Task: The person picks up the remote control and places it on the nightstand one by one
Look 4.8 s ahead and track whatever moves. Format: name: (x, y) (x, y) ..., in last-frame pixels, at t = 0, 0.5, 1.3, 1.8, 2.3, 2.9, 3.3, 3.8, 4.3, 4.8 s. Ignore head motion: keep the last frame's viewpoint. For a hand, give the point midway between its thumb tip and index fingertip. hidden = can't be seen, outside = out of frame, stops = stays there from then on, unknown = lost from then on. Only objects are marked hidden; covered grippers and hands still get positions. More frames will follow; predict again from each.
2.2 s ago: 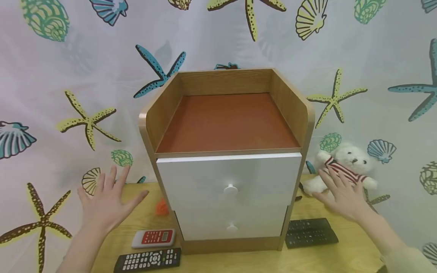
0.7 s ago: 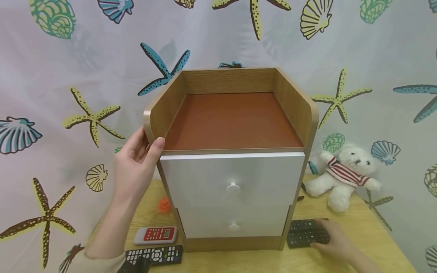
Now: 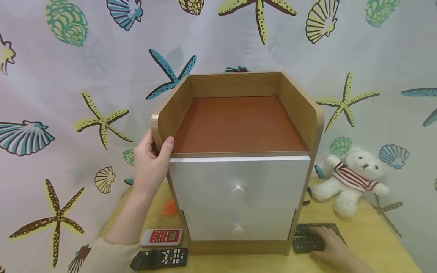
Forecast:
black remote control with small gray buttons: (317, 243) (317, 245) (317, 241) (317, 243) (316, 246) (331, 240) (338, 230) (326, 227) (304, 206) (268, 166)
right hand: (288, 230) (290, 233) (291, 233) (292, 232) (292, 235) (307, 231) (313, 223) (301, 220) (283, 201) (252, 164)

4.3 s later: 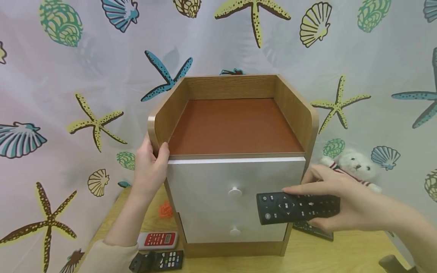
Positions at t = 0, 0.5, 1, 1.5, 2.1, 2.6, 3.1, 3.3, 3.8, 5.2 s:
black remote control with small gray buttons: (299, 207) (263, 167) (241, 137) (236, 130) (237, 128) (237, 126) stops
right hand: (279, 202) (248, 166) (225, 139) (215, 132) (215, 129) (215, 127) (214, 125) (214, 125) (216, 123) (294, 172)

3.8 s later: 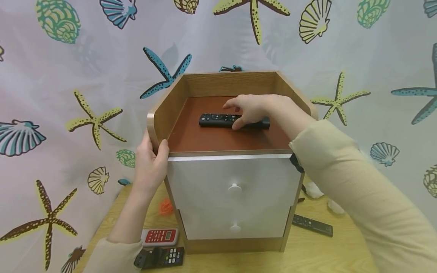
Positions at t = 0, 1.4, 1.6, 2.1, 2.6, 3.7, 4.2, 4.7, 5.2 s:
right hand: (215, 120) (293, 168) (308, 175) (314, 186) (308, 191) (292, 212) (287, 212) (283, 212) (281, 213)

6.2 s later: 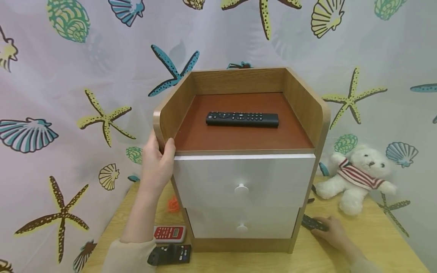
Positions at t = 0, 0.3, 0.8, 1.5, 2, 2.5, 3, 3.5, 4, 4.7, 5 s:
black remote control with a green button: (317, 224) (319, 225) (326, 230) (346, 239) (355, 233) (357, 226) (333, 207) (288, 176) (263, 145) (248, 131) (247, 129)
right hand: (291, 216) (294, 217) (302, 221) (318, 227) (326, 222) (326, 216) (304, 201) (268, 173) (243, 147) (226, 134) (225, 131)

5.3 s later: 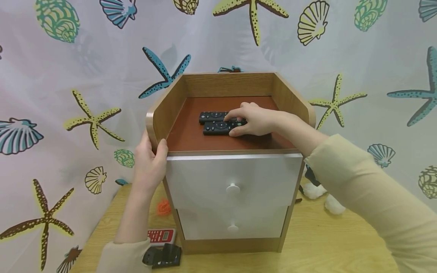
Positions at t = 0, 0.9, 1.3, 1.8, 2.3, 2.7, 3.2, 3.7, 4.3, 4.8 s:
right hand: (216, 130) (214, 127) (214, 121) (226, 109) (260, 111) (304, 114) (286, 126) (278, 127) (278, 133) (279, 133)

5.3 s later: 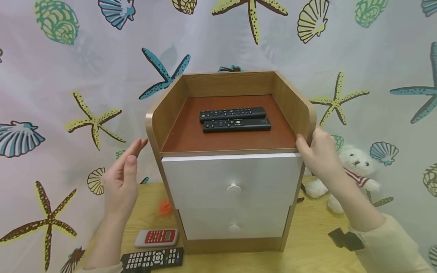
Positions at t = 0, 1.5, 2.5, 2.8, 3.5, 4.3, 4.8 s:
left hand: (136, 146) (154, 241) (158, 244) (159, 244) (159, 246) (154, 243) (155, 240)

